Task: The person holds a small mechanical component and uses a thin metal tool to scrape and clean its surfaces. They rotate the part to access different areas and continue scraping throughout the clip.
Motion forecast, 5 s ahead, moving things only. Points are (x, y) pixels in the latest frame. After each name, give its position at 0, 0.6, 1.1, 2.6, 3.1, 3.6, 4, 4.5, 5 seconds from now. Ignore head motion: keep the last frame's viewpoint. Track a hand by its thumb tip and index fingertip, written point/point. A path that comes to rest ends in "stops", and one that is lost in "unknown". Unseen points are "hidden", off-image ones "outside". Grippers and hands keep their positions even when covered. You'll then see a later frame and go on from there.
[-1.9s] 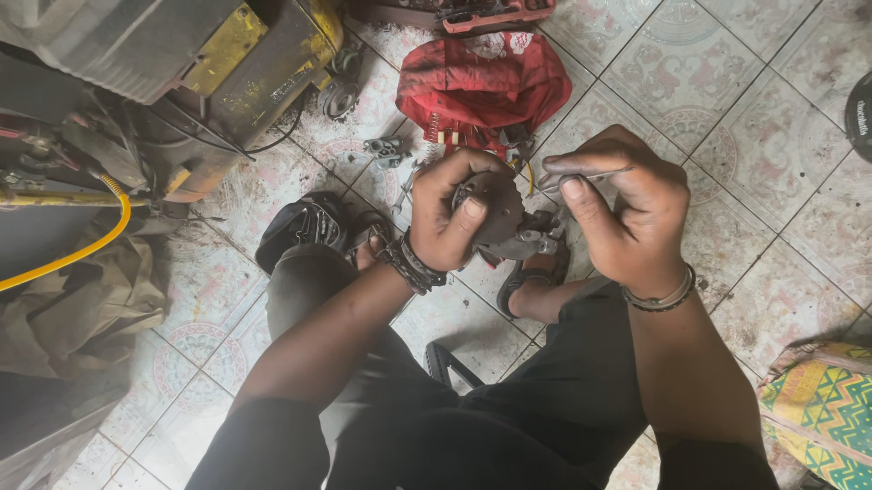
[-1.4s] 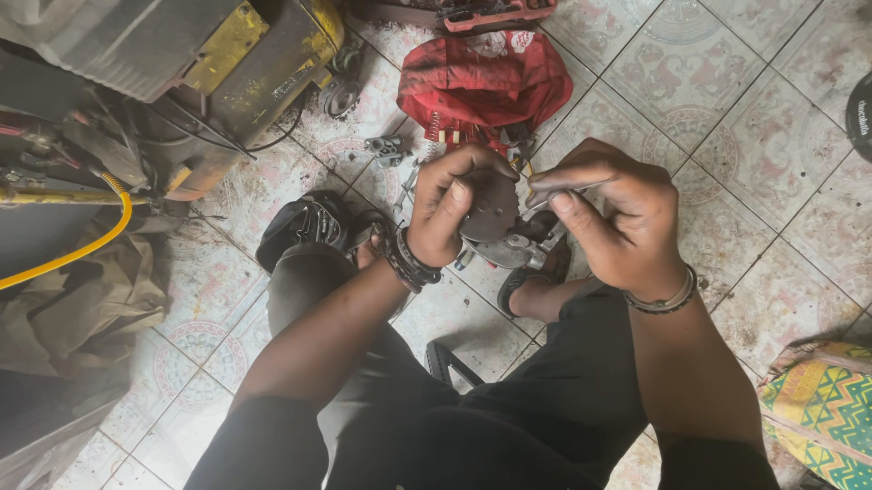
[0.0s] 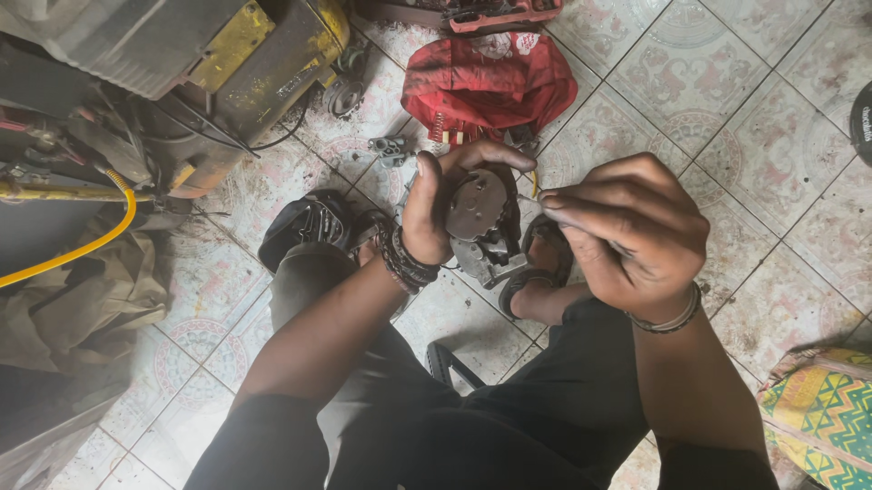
metal cylinder head with sprocket: (482, 222) (483, 220) (482, 205) (497, 205) stops
thin metal scraping tool: (545, 201) (573, 218) (559, 177) (552, 186) (547, 189) (543, 192) (544, 195) (539, 201) (542, 207)
left hand: (416, 158)/(527, 165) (414, 154)/(528, 146) (414, 143)/(498, 122) (493, 210)/(503, 133) (487, 186)/(497, 120) (487, 194)/(491, 123) (472, 173)/(485, 116) (480, 191)/(489, 125) (475, 201)/(488, 129)
right hand: (557, 210)/(551, 204) (560, 209)/(549, 203) (549, 178)/(532, 167) (543, 176)/(528, 159) (534, 179)/(523, 154) (521, 186)/(510, 165) (533, 190)/(514, 172) (529, 191)/(508, 184) (528, 202)/(511, 195)

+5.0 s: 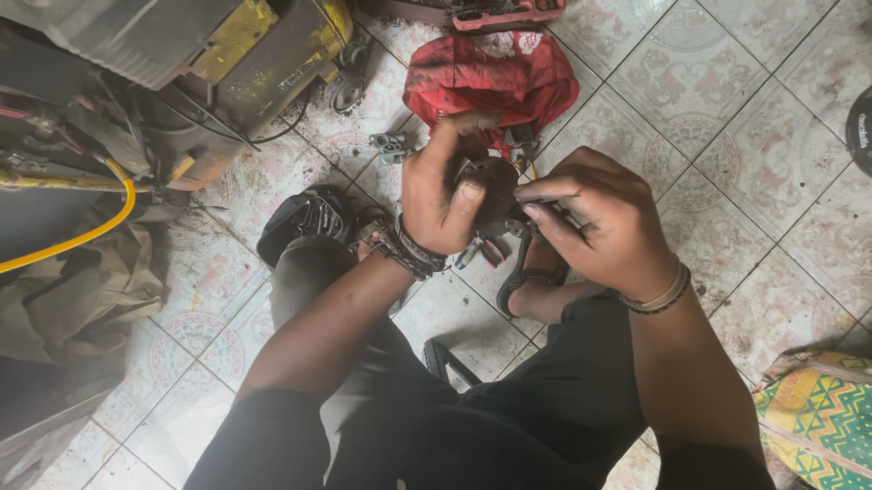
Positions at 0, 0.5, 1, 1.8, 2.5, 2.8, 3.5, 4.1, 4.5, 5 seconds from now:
thin metal scraping tool: (545, 201) (549, 193) (554, 186) (563, 196) (544, 214) (545, 214) (544, 208) (567, 199) (555, 200) (553, 200)
left hand: (480, 193)/(493, 123) (462, 184)/(490, 120) (463, 203)/(493, 128) (464, 189)/(493, 121) (464, 206)/(489, 127) (456, 199)/(486, 125) (460, 195)/(491, 125) (455, 200)/(487, 125) (455, 200)/(483, 125) (464, 211)/(483, 126)
right hand: (531, 196)/(515, 189) (534, 191)/(525, 179) (530, 197)/(528, 189) (540, 195)/(539, 194) (518, 213)/(512, 217) (521, 208)/(515, 212) (521, 203)/(513, 209) (525, 200)/(525, 204) (531, 199)/(521, 200) (539, 200)/(527, 197)

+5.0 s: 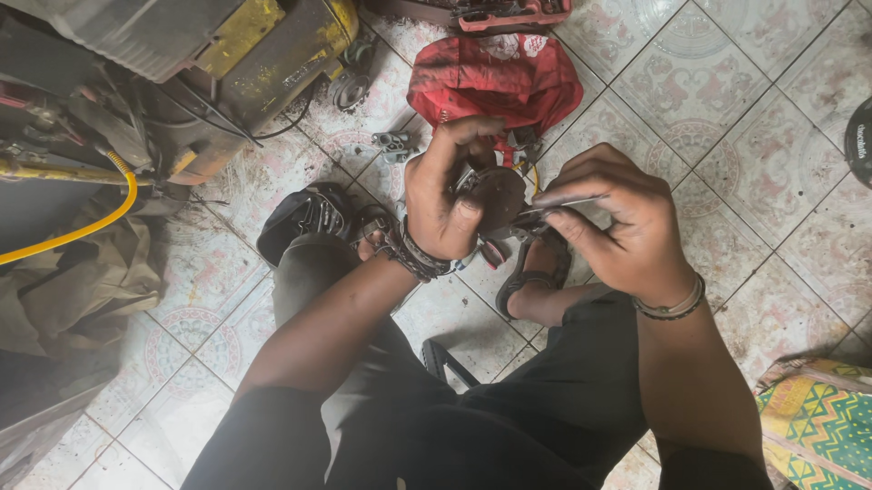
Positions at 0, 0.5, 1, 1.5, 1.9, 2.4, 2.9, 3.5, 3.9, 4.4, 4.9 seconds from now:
thin metal scraping tool: (563, 204) (559, 217) (566, 211) (585, 204) (582, 205) (567, 211) (547, 221) (554, 220) (550, 216) (565, 209) (563, 207)
left hand: (475, 213)/(494, 128) (490, 225)/(505, 136) (469, 193)/(504, 125) (464, 185)/(500, 120) (469, 202)/(505, 124) (459, 203)/(494, 123) (473, 208)/(495, 125) (477, 211)/(496, 126) (505, 226)/(507, 131) (489, 201)/(502, 125) (457, 157)/(515, 118)
right hand: (549, 203)/(537, 200) (539, 216)/(531, 218) (555, 203)/(541, 210) (566, 200)/(558, 202) (561, 208)/(559, 208) (547, 207)/(543, 214) (533, 212)/(528, 224) (549, 211)/(536, 222) (539, 207)/(529, 213) (556, 198)/(540, 208) (545, 200)/(530, 208)

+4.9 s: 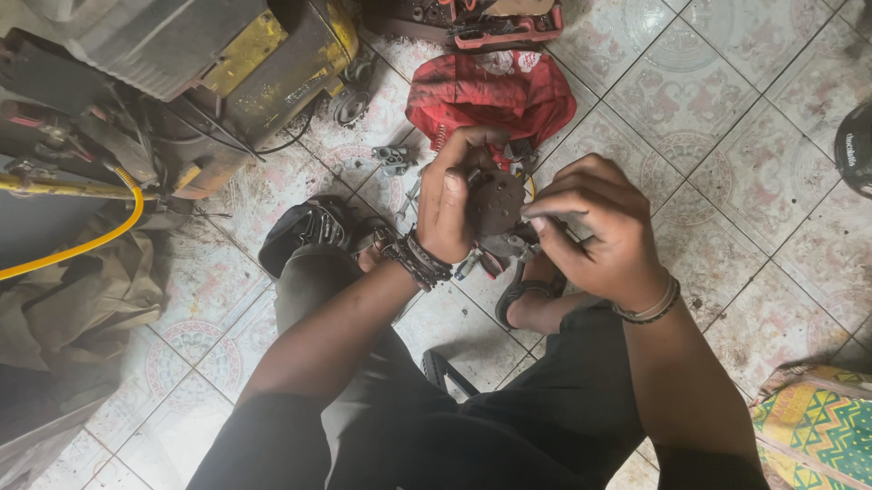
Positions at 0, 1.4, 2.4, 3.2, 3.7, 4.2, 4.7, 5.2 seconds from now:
metal cylinder head with sprocket: (497, 212) (503, 218) (508, 185) (542, 174) (528, 177) (532, 173) (535, 178) (532, 185)
left hand: (452, 169)/(507, 132) (458, 146)/(527, 147) (456, 149)/(497, 120) (502, 187)/(501, 132) (468, 138)/(510, 165) (470, 140)/(503, 170) (483, 157)/(514, 129) (489, 188)/(515, 137)
right hand: (536, 209)/(522, 216) (588, 188)/(553, 181) (526, 196)/(511, 205) (556, 202)/(558, 166) (539, 205)/(547, 189) (553, 196)/(553, 189) (557, 188)/(545, 185) (558, 204)/(538, 173)

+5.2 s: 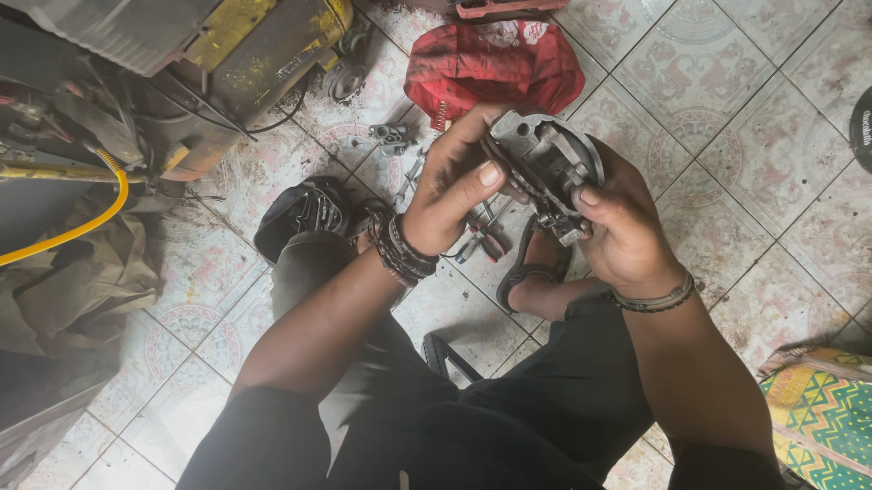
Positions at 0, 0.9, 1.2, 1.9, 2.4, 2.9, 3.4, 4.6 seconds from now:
metal cylinder head with sprocket: (545, 169) (545, 167) (540, 165) (553, 178) (557, 181) (560, 186) (551, 179) (531, 172)
left hand: (499, 172)/(527, 115) (537, 206)/(529, 102) (534, 205)/(525, 110) (555, 221)/(546, 112) (563, 231)/(550, 112) (570, 237)/(555, 126) (545, 214)/(538, 120) (521, 207)/(525, 112)

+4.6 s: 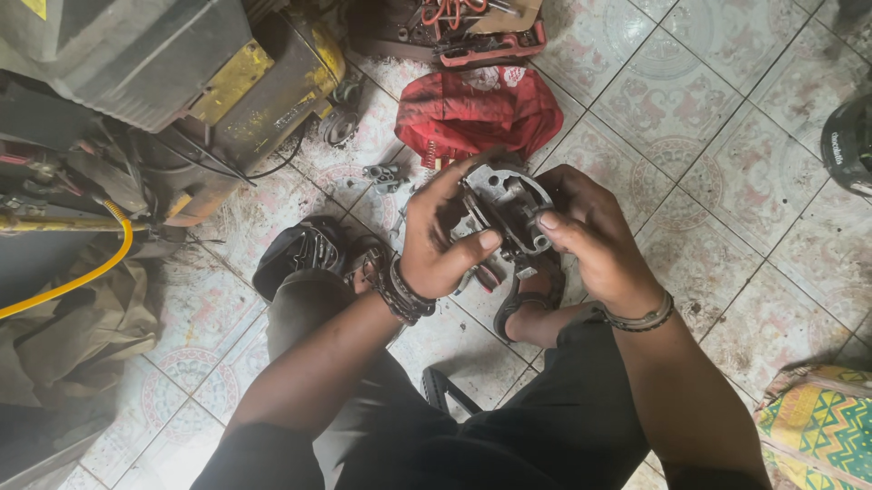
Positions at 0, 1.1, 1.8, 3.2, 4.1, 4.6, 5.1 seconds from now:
metal cylinder head with sprocket: (507, 208) (506, 193) (524, 218) (493, 185) (438, 137) (416, 176) (421, 183)
thin metal scraping tool: hidden hidden hidden (611, 138) (574, 123) hidden hidden
left hand: (498, 241)/(496, 156) (485, 209)/(480, 197) (515, 246)/(503, 168) (494, 210)/(467, 134) (436, 155)/(426, 119) (408, 191)/(410, 169) (412, 207)/(409, 179)
right hand: (542, 222)/(526, 194) (570, 198)/(558, 202) (647, 264)/(632, 247) (656, 173)/(644, 155) (603, 129)/(595, 128) (515, 136)/(507, 130) (532, 141)/(535, 145)

